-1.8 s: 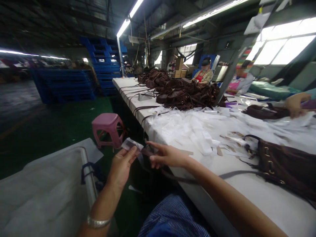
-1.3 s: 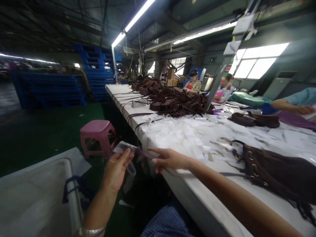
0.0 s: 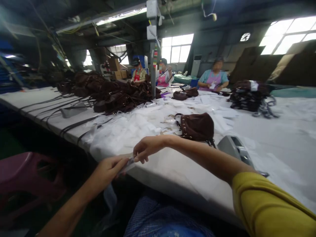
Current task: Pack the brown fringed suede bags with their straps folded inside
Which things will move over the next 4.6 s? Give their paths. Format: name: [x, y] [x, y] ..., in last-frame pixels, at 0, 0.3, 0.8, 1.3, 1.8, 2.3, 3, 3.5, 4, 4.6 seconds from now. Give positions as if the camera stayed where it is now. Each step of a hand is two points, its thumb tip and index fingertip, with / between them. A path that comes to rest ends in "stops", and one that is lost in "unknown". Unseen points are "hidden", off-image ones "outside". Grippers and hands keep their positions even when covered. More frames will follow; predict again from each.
brown suede bag strap: [130, 162] [148, 154] [169, 140] [177, 135] [180, 132] [182, 134] [170, 150] [169, 146] [165, 148] [163, 152]
translucent protective strap sleeve: [127, 165] [144, 158] [164, 143] [173, 136] [166, 141] [166, 145] [170, 150] [169, 146] [165, 148] [163, 152]
left hand: [130, 161]/[130, 168] [150, 151]/[147, 161] [170, 137]/[166, 145] [179, 131]/[175, 138] [182, 130]/[180, 136] [184, 132]/[182, 138] [179, 142]/[174, 148] [178, 141]/[176, 142] [176, 140]/[176, 143] [178, 138]/[178, 143]
right hand: [139, 163]/[141, 163] [154, 158]/[143, 147] [175, 144]/[166, 136] [182, 137]/[173, 130] [184, 135]/[176, 126] [187, 137]/[178, 129] [185, 138]/[182, 135] [189, 144]/[184, 138] [189, 147]/[189, 147] [177, 141]/[175, 141]

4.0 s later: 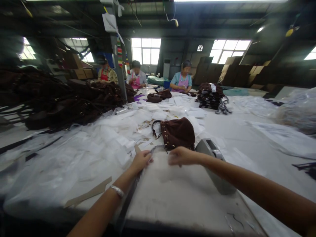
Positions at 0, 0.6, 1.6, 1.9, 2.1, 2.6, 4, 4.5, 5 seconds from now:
brown suede bag strap: [141, 168] [138, 176] [133, 196] [142, 189] [140, 202] [144, 199] [146, 213] [149, 188] [160, 218]
translucent protective strap sleeve: [141, 168] [138, 176] [133, 196] [143, 192] [140, 202] [144, 199] [146, 213] [149, 188] [160, 218]
left hand: [152, 154]/[153, 157] [154, 154]/[155, 159] [126, 228]/[121, 235] [118, 236]/outside [127, 225]/[123, 230] [144, 204]/[143, 210] [124, 185]/[121, 179] [129, 189]/[136, 188] [132, 188]/[137, 190]
right hand: [168, 163]/[168, 161] [154, 156]/[151, 156] [152, 186]/[142, 176] [167, 170]/[166, 169] [154, 195]/[145, 178] [148, 200]/[141, 186] [161, 207]/[151, 206] [167, 180]/[160, 183] [140, 188]/[134, 190]

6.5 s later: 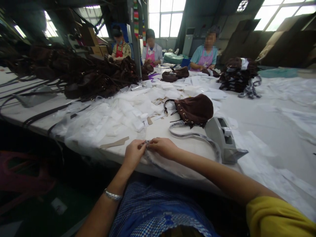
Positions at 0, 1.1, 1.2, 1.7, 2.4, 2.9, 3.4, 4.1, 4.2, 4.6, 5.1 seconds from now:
brown suede bag strap: [165, 167] [163, 168] [163, 169] [151, 181] [150, 179] [143, 180] [143, 178] [141, 174] [146, 151] [146, 144] [147, 146]
translucent protective strap sleeve: [165, 167] [163, 168] [163, 169] [151, 181] [150, 179] [143, 180] [143, 178] [141, 174] [146, 151] [146, 144] [147, 146]
left hand: [146, 144]/[147, 141] [148, 144]/[151, 141] [148, 144]/[150, 141] [149, 143]/[152, 135] [147, 144]/[147, 139] [152, 141]/[153, 139] [148, 143]/[150, 142] [147, 142]/[150, 137] [149, 142]/[153, 136] [146, 142]/[146, 138] [148, 139]/[149, 137]
right hand: [153, 149]/[147, 147] [157, 148]/[151, 149] [156, 149]/[151, 150] [152, 144]/[150, 142] [152, 146]/[154, 147] [159, 147]/[155, 151] [151, 151]/[147, 148] [150, 152]/[147, 149] [153, 150]/[148, 148] [150, 148]/[151, 145] [153, 147]/[151, 146]

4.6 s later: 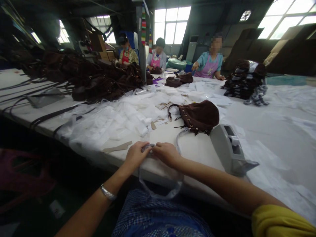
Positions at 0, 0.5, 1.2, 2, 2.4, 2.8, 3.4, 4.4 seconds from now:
brown suede bag strap: [149, 150] [151, 153] [151, 152] [152, 154] [153, 156] [148, 157] [157, 160] [157, 144]
translucent protective strap sleeve: [149, 150] [151, 153] [151, 152] [152, 154] [153, 156] [148, 157] [157, 160] [157, 144]
left hand: [150, 148]/[150, 144] [151, 146]/[152, 143] [151, 144]/[152, 142] [149, 146]/[151, 145] [146, 150]/[150, 147] [141, 153]/[145, 152] [151, 155]/[147, 158] [156, 146]/[155, 140]
right hand: [154, 155]/[154, 152] [157, 154]/[155, 153] [157, 154]/[157, 153] [158, 154]/[157, 153] [159, 153]/[157, 154] [158, 156]/[157, 156] [161, 152]/[155, 152] [157, 153]/[159, 153]

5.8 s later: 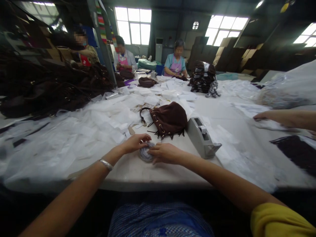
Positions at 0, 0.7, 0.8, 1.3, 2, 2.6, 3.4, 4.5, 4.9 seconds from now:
brown suede bag strap: [147, 153] [149, 153] [151, 154] [153, 158] [152, 155] [148, 152] [156, 150] [154, 153] [154, 154]
translucent protective strap sleeve: [147, 153] [149, 153] [151, 154] [153, 158] [152, 155] [148, 152] [156, 150] [154, 153] [154, 154]
short cardboard strip: [131, 130] [131, 130] [131, 130] [131, 130] [133, 129] [162, 131] [149, 148] [144, 153] [145, 154]
left hand: [148, 145]/[151, 141] [147, 162]/[151, 158] [147, 163]/[152, 160] [154, 161]/[156, 158] [155, 163]/[154, 160] [146, 151]/[148, 149] [156, 156]/[156, 149] [153, 158]/[146, 146] [153, 159]/[148, 153]
right hand: [154, 158]/[149, 154] [157, 155]/[150, 155] [162, 151]/[156, 148] [141, 130]/[140, 130] [133, 129]/[135, 128] [166, 135]/[166, 136] [158, 153]/[155, 156] [158, 157]/[155, 161] [158, 160]/[156, 158]

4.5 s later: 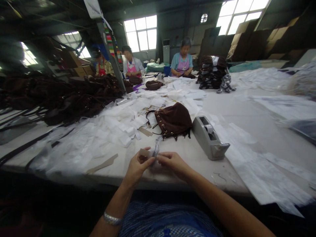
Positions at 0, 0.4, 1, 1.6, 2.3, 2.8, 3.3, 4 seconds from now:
brown suede bag strap: [155, 153] [154, 154] [154, 151] [155, 150] [155, 144] [157, 147] [152, 152] [153, 156]
translucent protective strap sleeve: [155, 153] [154, 154] [154, 151] [155, 150] [155, 144] [157, 147] [152, 152] [153, 156]
short cardboard strip: [145, 153] [146, 154] [150, 158] [151, 156] [151, 152] [153, 153] [148, 154] [149, 156]
left hand: [154, 158]/[149, 147] [153, 158]/[150, 153] [152, 159]/[150, 157] [150, 157]/[151, 155] [152, 162]/[149, 147] [153, 157]/[150, 150] [151, 153]/[148, 150] [151, 156]/[148, 152]
right hand: [157, 157]/[156, 161] [157, 159]/[157, 158] [152, 157]/[154, 157] [153, 159]/[156, 159] [151, 152]/[149, 156] [156, 153]/[154, 156] [183, 146]/[180, 141] [234, 140]/[230, 140]

